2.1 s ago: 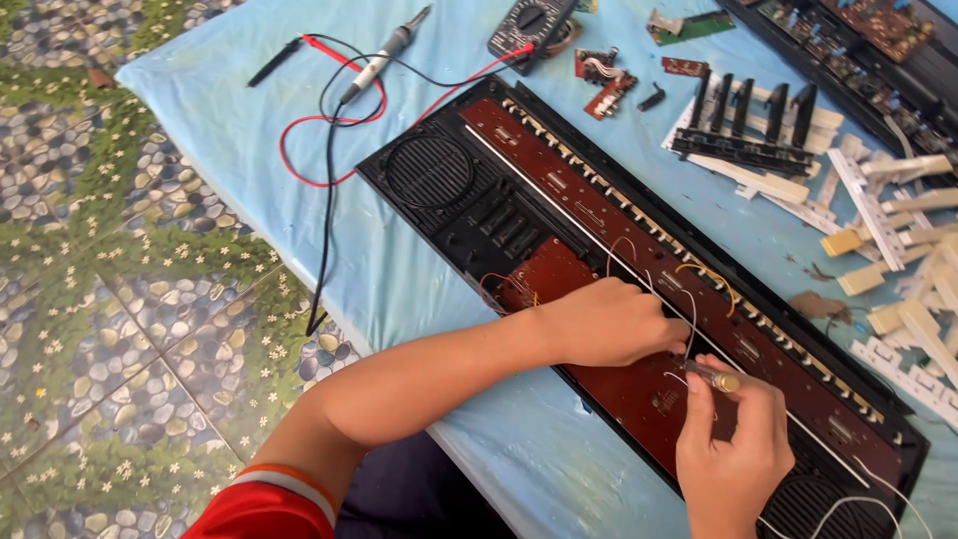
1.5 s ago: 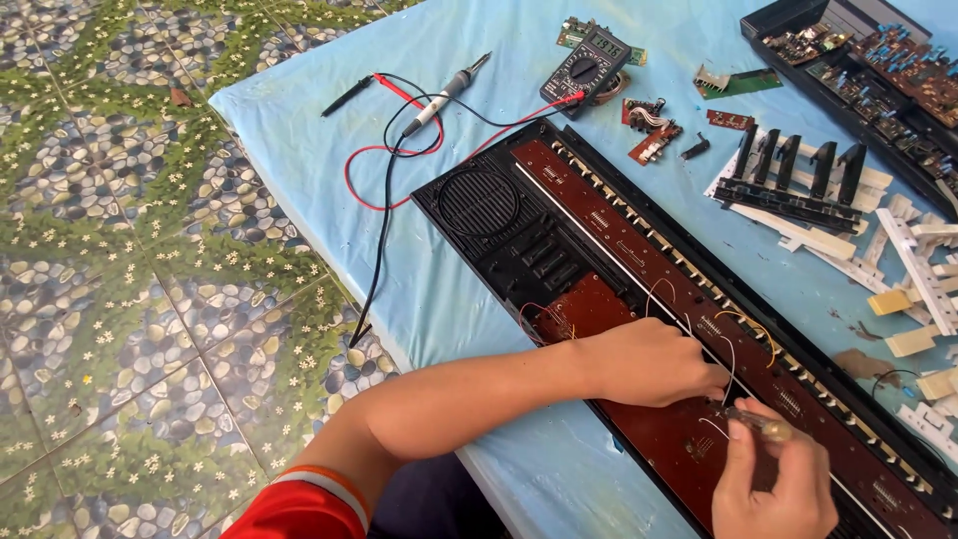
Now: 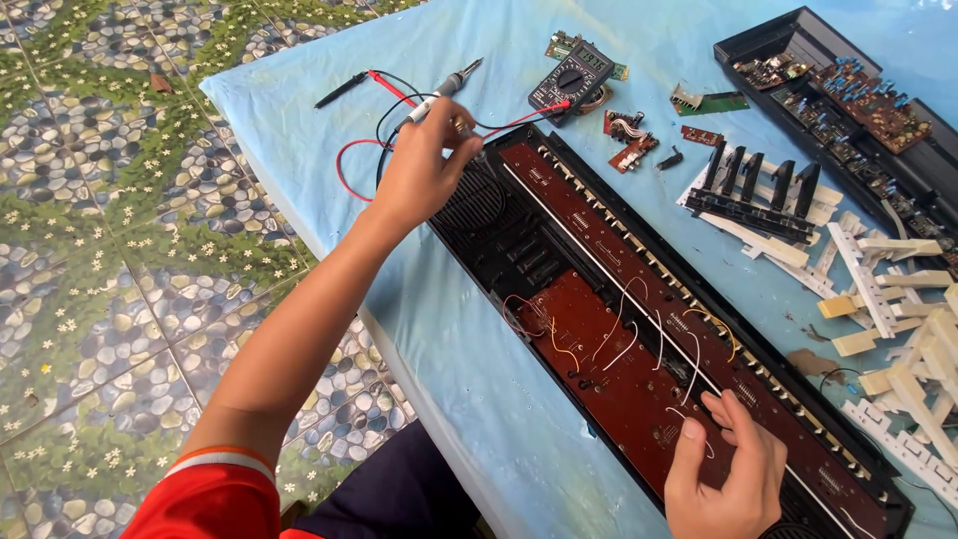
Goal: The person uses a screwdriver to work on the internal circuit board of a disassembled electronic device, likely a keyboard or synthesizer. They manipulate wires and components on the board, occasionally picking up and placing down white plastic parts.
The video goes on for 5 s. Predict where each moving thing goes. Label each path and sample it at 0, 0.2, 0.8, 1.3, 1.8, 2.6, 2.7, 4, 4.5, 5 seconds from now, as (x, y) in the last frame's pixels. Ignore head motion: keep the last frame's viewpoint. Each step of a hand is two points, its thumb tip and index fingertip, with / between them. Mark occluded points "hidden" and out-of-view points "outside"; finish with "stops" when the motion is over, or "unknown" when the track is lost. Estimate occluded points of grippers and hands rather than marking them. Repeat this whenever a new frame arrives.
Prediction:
clear-handled tester screwdriver: (461, 132) (450, 148) (423, 191) (385, 204) (434, 165) (526, 267) (562, 343) (754, 423) (785, 453) (776, 428)
left hand: (477, 140)/(462, 132) (462, 153)/(450, 147) (417, 195)/(420, 186) (387, 210)/(386, 201) (432, 169)/(432, 162) (534, 292)/(522, 252) (591, 378)/(598, 337) (701, 487)/(741, 485) (686, 497)/(752, 484) (678, 489)/(754, 475)
right hand: (694, 418)/(728, 395) (707, 421)/(739, 400) (711, 421)/(742, 400) (709, 420)/(740, 400) (707, 425)/(735, 400) (682, 431)/(721, 405) (671, 444)/(720, 412) (761, 456)/(720, 418) (786, 500)/(774, 454) (747, 502)/(779, 470)

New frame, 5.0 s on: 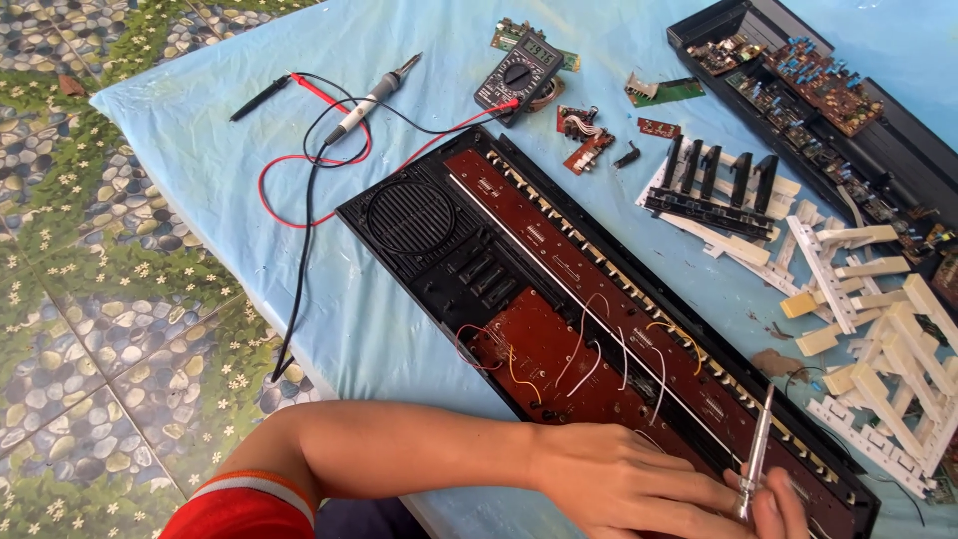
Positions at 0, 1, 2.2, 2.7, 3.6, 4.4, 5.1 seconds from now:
clear-handled tester screwdriver: (756, 454) outside outside outside outside outside outside
left hand: outside/(741, 534) (705, 509)/(742, 425) (692, 512)/(727, 436) (691, 510)/(725, 435) (689, 510)/(723, 434) (682, 512)/(725, 440) (693, 517)/(720, 438)
right hand: (730, 535)/(761, 500) outside (876, 511)/outside (918, 526)/(907, 535) outside outside outside

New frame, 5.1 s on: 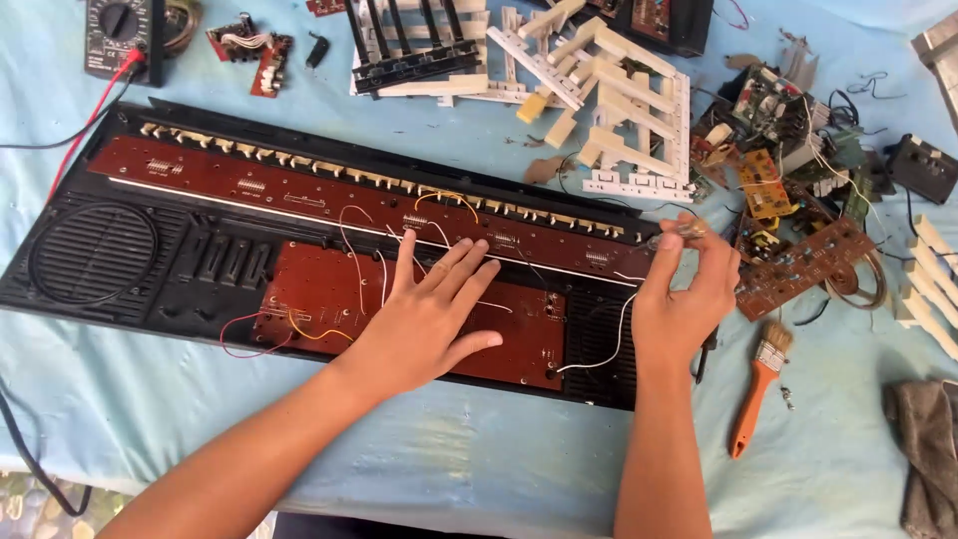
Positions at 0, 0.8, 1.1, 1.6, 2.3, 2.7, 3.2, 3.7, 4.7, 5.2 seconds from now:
clear-handled tester screwdriver: (678, 228) (637, 241) (648, 235) (640, 244) (654, 238) (662, 236) (670, 235) (651, 241) (680, 242) (682, 234)
right hand: (674, 235)/(680, 218) (620, 235)/(643, 248) (633, 232)/(643, 236) (618, 237)/(640, 250) (631, 230)/(650, 239) (647, 239)/(651, 225) (652, 240)/(659, 231) (628, 239)/(650, 245) (668, 228)/(691, 255) (688, 228)/(689, 221)

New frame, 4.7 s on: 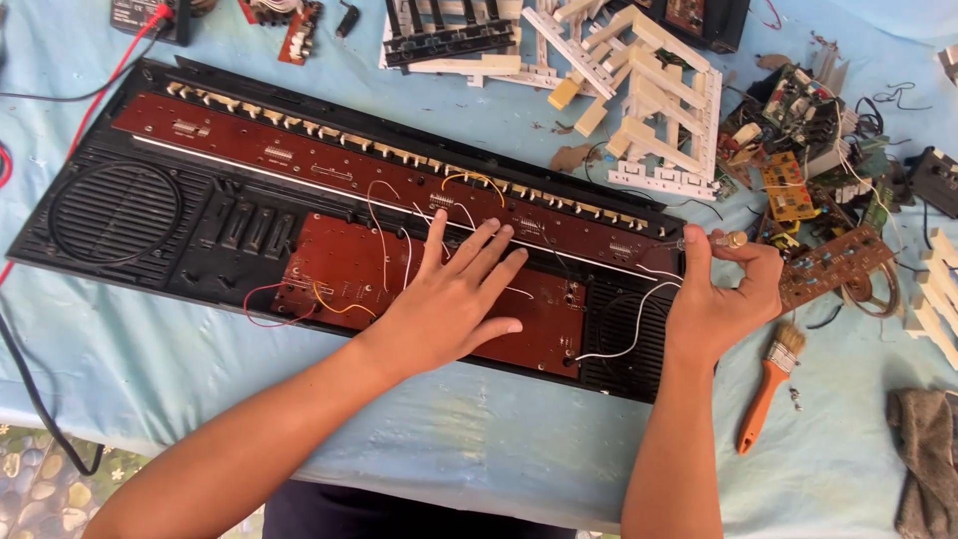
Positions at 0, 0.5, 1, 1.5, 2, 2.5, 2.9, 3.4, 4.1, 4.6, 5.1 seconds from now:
clear-handled tester screwdriver: (709, 241) (713, 233) (659, 239) (575, 253) (505, 254) (503, 297) (475, 288) (450, 296) (468, 289) (574, 294) (592, 285)
left hand: (525, 327)/(521, 253) (523, 328)/(520, 255) (524, 328)/(519, 256) (525, 328)/(522, 256) (528, 381)/(559, 261) (495, 391)/(525, 261) (490, 388)/(543, 266) (478, 377)/(534, 289) (484, 374)/(502, 253) (499, 270)/(513, 251) (449, 227)/(472, 208)
right hand: (699, 226)/(720, 254) (720, 227)/(721, 220) (662, 245)/(681, 226) (565, 261)/(593, 258) (508, 308)/(528, 306) (510, 308)/(525, 295) (518, 304)/(527, 289) (499, 310)/(504, 288) (487, 312)/(504, 296) (568, 305)/(589, 287) (577, 273)/(576, 270)

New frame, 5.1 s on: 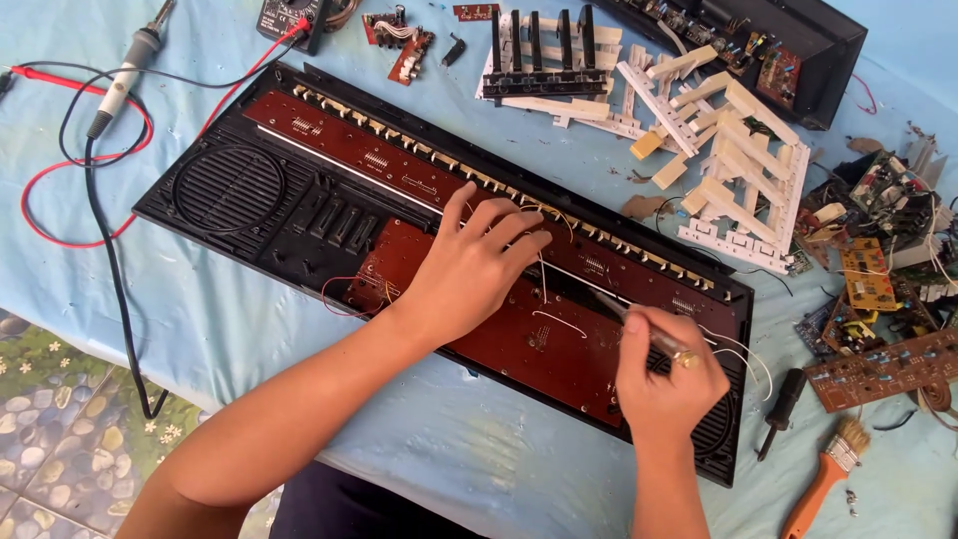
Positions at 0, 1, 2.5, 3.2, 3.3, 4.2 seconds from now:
clear-handled tester screwdriver: (653, 331) (737, 380) (742, 425) (783, 426) (783, 428) (761, 396)
white plastic four-key section: (760, 172) (760, 172) (760, 172) (760, 172) (765, 162) (721, 337)
left hand: (518, 248)/(544, 234) (496, 255)/(521, 247) (523, 264)/(523, 248) (743, 178)/(687, 174) (723, 186)/(691, 193) (624, 455)/(641, 434)
right hand: (639, 316)/(638, 313) (717, 364)/(714, 360) (738, 429)/(740, 418) (731, 436)/(766, 416) (736, 435)/(773, 417) (765, 408)/(774, 366)

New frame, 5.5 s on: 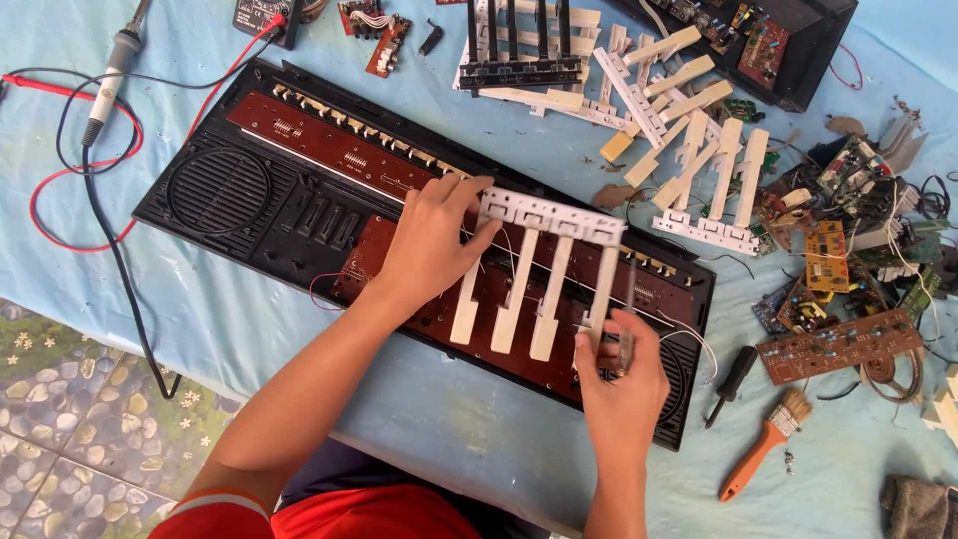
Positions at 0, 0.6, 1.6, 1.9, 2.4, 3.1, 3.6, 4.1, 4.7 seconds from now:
clear-handled tester screwdriver: (626, 317) (624, 358) (620, 440) (636, 458) (573, 429) (603, 426) (609, 443) (578, 446) (582, 430)
white plastic four-key section: (542, 266) (560, 334) (488, 380) (486, 380) (493, 382) (456, 469) (505, 413) (481, 413) (490, 391)
left hand: (493, 221)/(492, 180) (492, 287)/(498, 279) (394, 428)/(388, 402) (412, 438)/(397, 405) (421, 399)/(408, 377) (445, 409)/(483, 434) (431, 426)/(429, 356) (429, 494)/(407, 384) (422, 456)/(422, 382)
right hand: (585, 339)/(615, 316) (589, 378)/(608, 365) (577, 485)/(605, 445) (582, 481)/(627, 453) (568, 468)/(551, 444) (511, 489)/(547, 422) (559, 453)/(571, 460) (508, 470)/(537, 434) (510, 470)/(556, 420)

